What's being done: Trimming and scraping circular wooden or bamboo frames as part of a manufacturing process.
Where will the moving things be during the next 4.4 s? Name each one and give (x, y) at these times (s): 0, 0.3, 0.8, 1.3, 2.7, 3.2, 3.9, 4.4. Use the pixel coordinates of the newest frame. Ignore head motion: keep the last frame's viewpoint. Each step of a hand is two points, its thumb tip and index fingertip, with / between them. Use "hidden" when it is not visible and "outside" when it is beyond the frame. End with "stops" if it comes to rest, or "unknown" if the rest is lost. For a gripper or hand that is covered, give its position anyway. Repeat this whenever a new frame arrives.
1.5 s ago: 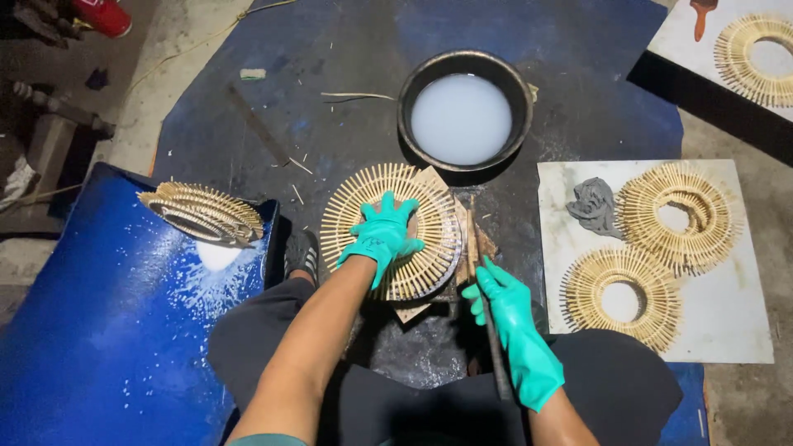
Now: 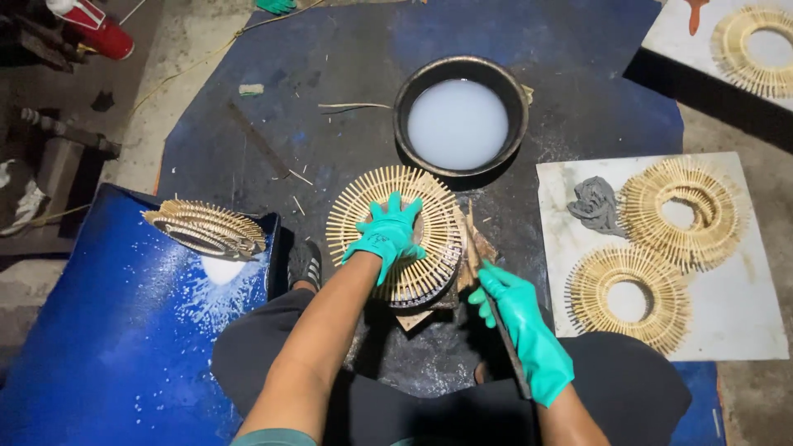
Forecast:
left hand: (423, 259)/(421, 203) (428, 249)/(419, 204) (427, 260)/(426, 207) (431, 255)/(423, 201) (438, 255)/(427, 204) (439, 254)/(431, 205) (438, 260)/(426, 202) (435, 254)/(427, 206)
right hand: (479, 278)/(476, 270) (489, 274)/(487, 264) (486, 279)/(482, 267) (487, 278)/(480, 272) (493, 282)/(489, 274) (501, 282)/(502, 269) (496, 283)/(493, 274) (493, 281)/(488, 273)

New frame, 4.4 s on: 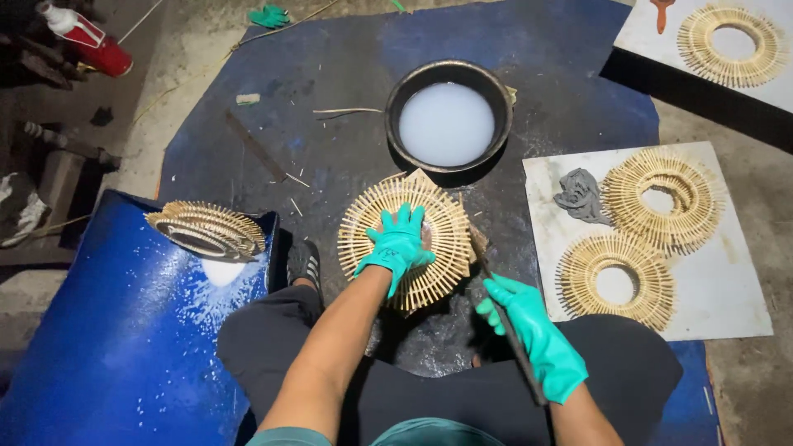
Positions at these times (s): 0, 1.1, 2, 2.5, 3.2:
spoked circular bamboo frame: (405, 243) (403, 246) (396, 233) (409, 222) (423, 208)
long dark metal blade tool: (508, 325) (505, 321) (496, 298) (510, 261) (517, 142)
left hand: (432, 259)/(423, 213) (429, 270)/(416, 211) (400, 255)/(379, 222) (384, 237)/(356, 229) (375, 247)/(375, 237)
right hand: (490, 284)/(485, 276) (492, 272)/(490, 263) (475, 260)/(473, 252) (503, 223)/(503, 228) (485, 156)/(489, 116)

